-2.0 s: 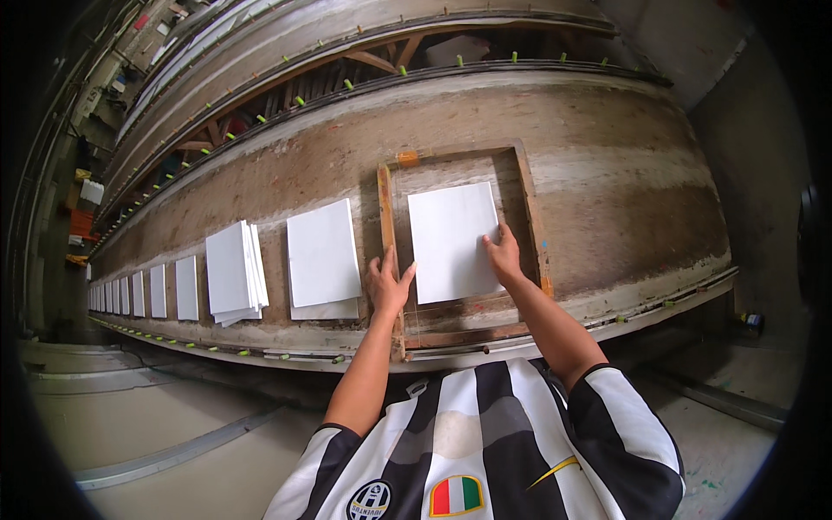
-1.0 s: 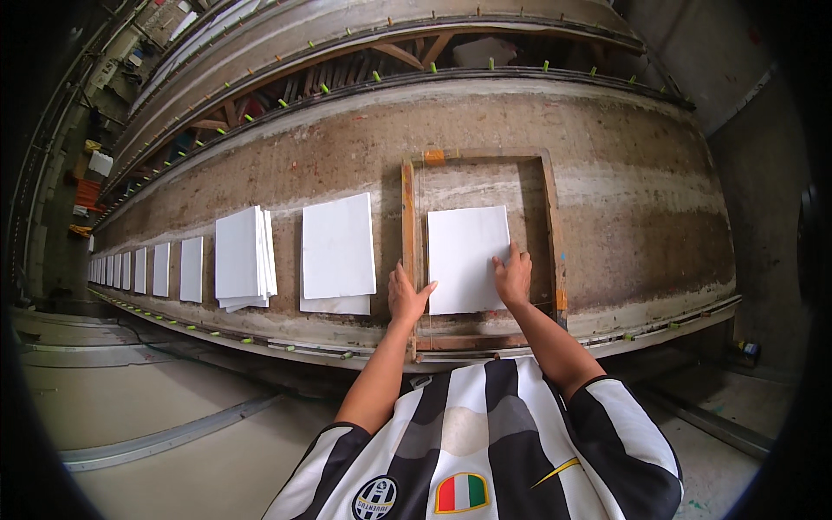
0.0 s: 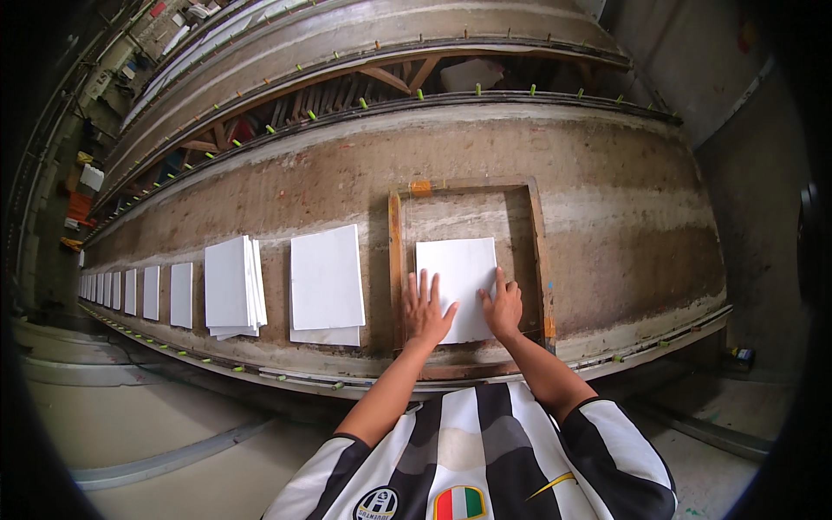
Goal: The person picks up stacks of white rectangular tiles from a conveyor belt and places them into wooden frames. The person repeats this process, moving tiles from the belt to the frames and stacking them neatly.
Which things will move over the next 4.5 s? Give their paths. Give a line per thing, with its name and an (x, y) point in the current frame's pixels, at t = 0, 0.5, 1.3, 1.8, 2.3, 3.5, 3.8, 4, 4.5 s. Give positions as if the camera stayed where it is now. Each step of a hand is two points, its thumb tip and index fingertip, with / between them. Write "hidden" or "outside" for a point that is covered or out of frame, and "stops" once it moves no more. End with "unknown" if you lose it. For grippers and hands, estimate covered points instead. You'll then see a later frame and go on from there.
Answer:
wooden frame: (468, 276) (468, 276) (468, 276) (468, 276) (468, 276) (510, 246) (559, 252) (570, 261) (579, 270)
left hand: (454, 302)/(432, 274) (475, 302)/(453, 268) (475, 300)/(455, 269) (466, 292)/(451, 265) (441, 288)/(420, 263) (433, 274)/(426, 278) (492, 276)/(482, 277) (512, 284)/(500, 286) (521, 294)/(509, 294)
right hand: (483, 293)/(500, 270) (475, 277)/(480, 262) (465, 232)/(471, 245) (474, 295)/(482, 307) (534, 288)/(549, 279) (590, 280)/(600, 265) (622, 280)/(633, 263) (629, 283)/(639, 267) (632, 289)/(642, 272)

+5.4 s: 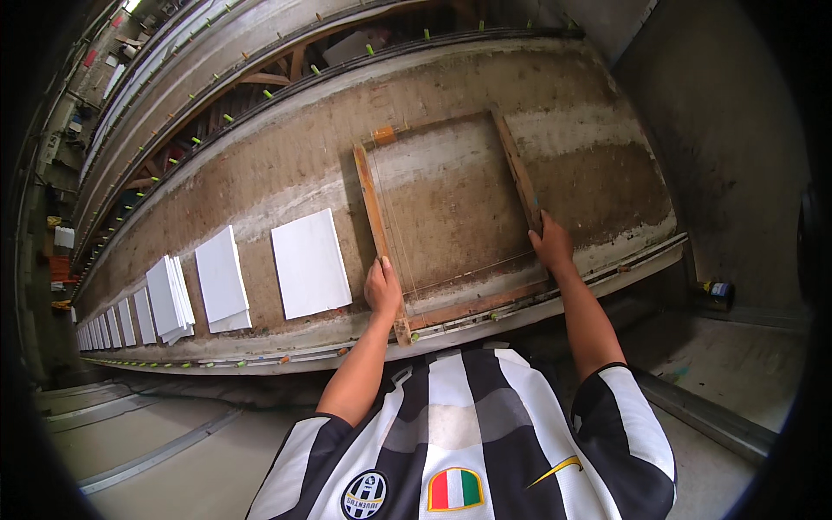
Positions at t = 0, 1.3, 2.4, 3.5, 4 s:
white rectangular tile: (221, 276) (221, 276) (220, 285) (448, 209) (444, 221)
left hand: (386, 260)/(382, 259) (273, 282)/(263, 282) (220, 275)/(196, 258) (412, 247)/(397, 228) (416, 249)/(405, 235)
right hand: (533, 231)/(545, 210) (309, 294)/(314, 277) (233, 258)/(243, 249) (478, 197)/(489, 179) unknown

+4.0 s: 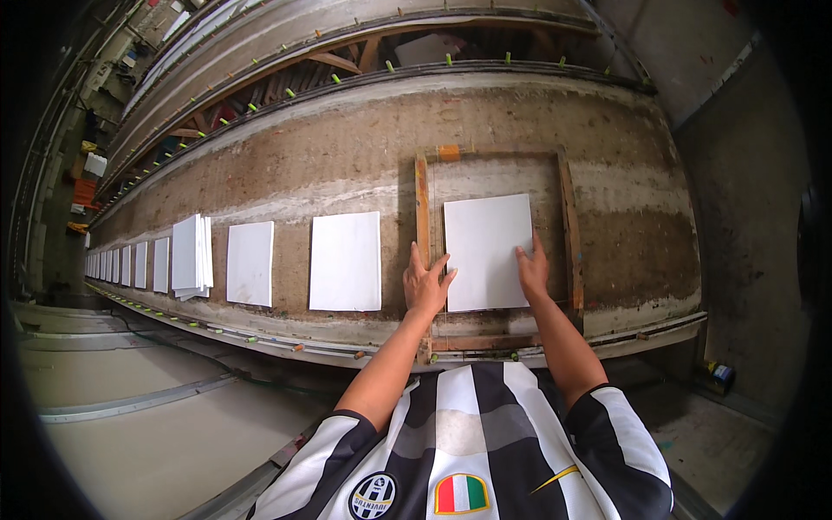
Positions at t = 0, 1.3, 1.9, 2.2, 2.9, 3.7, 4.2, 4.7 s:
left hand: (454, 272)/(447, 256) (457, 273)/(448, 258) (454, 274)/(444, 257) (451, 272)/(436, 258) (448, 272)/(439, 263) (451, 274)/(441, 262) (465, 272)/(450, 246) (489, 261)/(479, 233)

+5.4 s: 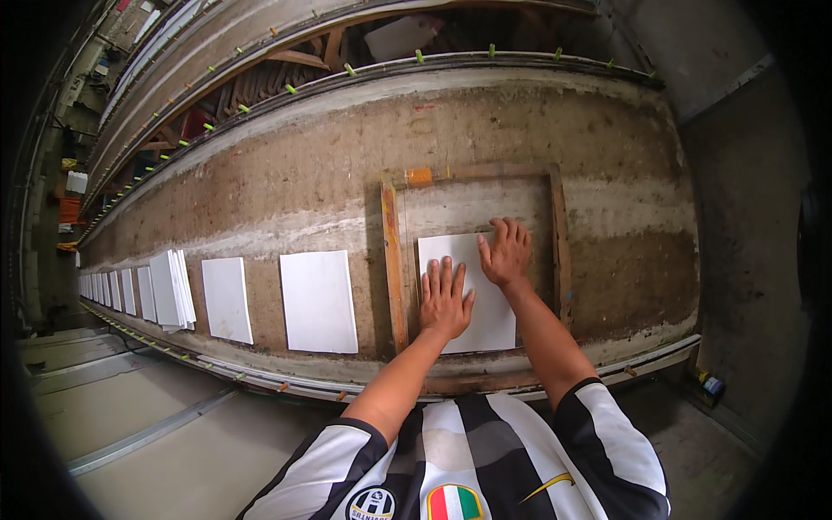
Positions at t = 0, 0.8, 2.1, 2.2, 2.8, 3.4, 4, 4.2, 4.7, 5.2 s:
wooden frame: (474, 276) (474, 276) (500, 269) (503, 265) (599, 260) (613, 264) (617, 273) stops
left hand: (472, 295)/(459, 265) (472, 287)/(455, 255) (411, 295)/(401, 281) (413, 293)/(404, 279) (532, 291)/(511, 271) (548, 299)/(527, 279) (546, 308)/(529, 289) (548, 309)/(531, 289) (548, 310)/(530, 291) (480, 315)/(472, 299)
right hand: (479, 239)/(493, 221) (484, 287)/(492, 276) (593, 306)/(608, 295) (597, 304)/(612, 293) (653, 282)/(664, 272) (653, 286)/(662, 275) (652, 291)/(661, 281) (653, 292)/(662, 281) (654, 292)/(671, 282) (519, 304)/(539, 277)

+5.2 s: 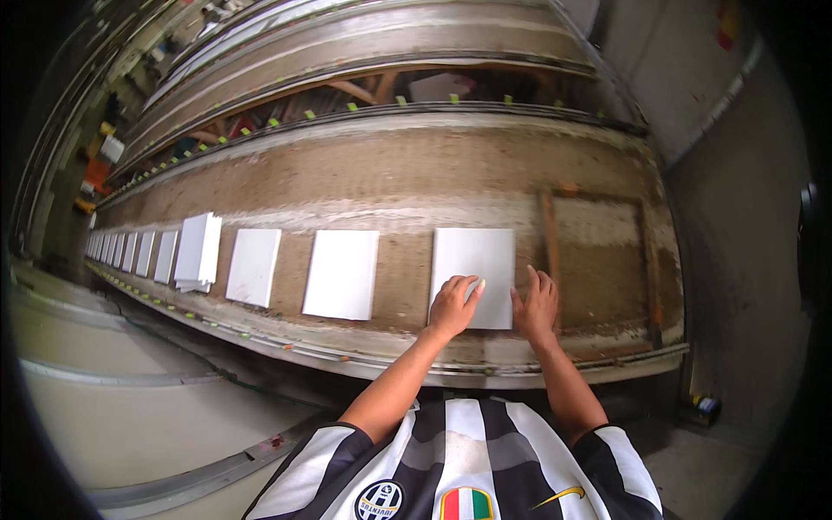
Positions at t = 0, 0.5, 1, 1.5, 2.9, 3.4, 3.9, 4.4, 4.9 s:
stack of white tiles: (198, 250) (198, 250) (198, 250) (198, 250) (217, 246) (320, 250) (364, 261) (369, 259) (372, 257)
left hand: (482, 287)/(475, 278) (357, 287)/(355, 283) (249, 278)/(248, 276) (204, 284)/(208, 295) (189, 291)/(209, 278) (300, 274)/(314, 272) (337, 275)/(344, 272) (341, 270)/(330, 263) (347, 272)/(331, 263)
right hand: (515, 292)/(532, 267) (365, 303)/(369, 275) (261, 296)/(274, 275) (216, 273)/(245, 266) (240, 263)/(253, 247) (349, 280)/(367, 246) (387, 285)/(412, 261) (393, 282)/(414, 260) (394, 278)/(418, 262)

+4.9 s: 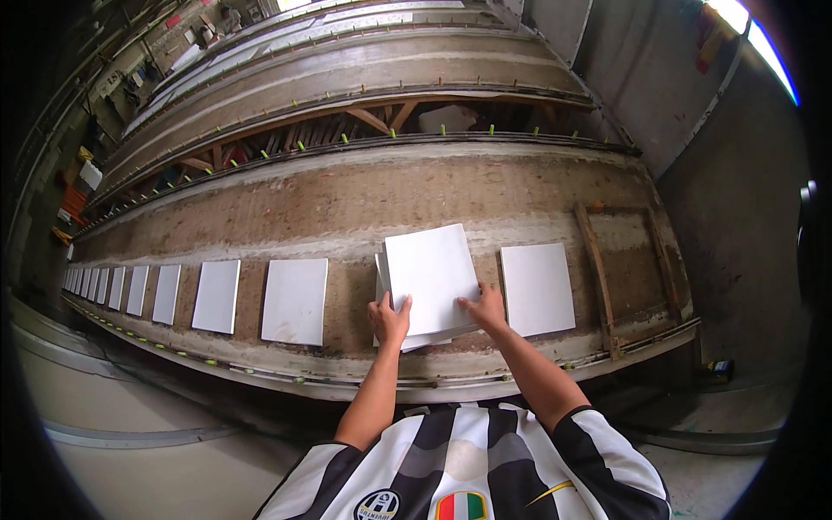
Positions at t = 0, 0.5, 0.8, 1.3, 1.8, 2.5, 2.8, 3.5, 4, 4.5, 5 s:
white rectangular tile: hidden hidden hidden hidden (434, 268) (491, 287) (530, 271) (627, 273) (625, 252) (610, 274) (610, 281)
white rectangular tile: hidden hidden hidden hidden hidden hidden (487, 310) (520, 289) stops
left hand: (409, 300)/(387, 294) (413, 300)/(381, 294) (412, 299)/(384, 301) (414, 298)/(381, 292) (419, 291)/(389, 281) (459, 303)/(459, 297) (480, 303)/(474, 300) (621, 258)/(613, 237) (609, 261)/(593, 256) (595, 290)/(574, 274) (591, 299)/(570, 277)
right hand: (459, 301)/(478, 284) (457, 299)/(474, 282) (456, 299)/(474, 279) (456, 296)/(474, 274) (466, 290)/(482, 271) (519, 296)/(531, 277) (562, 274)/(563, 269) (633, 251)/(629, 239) (644, 259)/(646, 245) (630, 267)/(633, 257) (624, 276)/(629, 264)

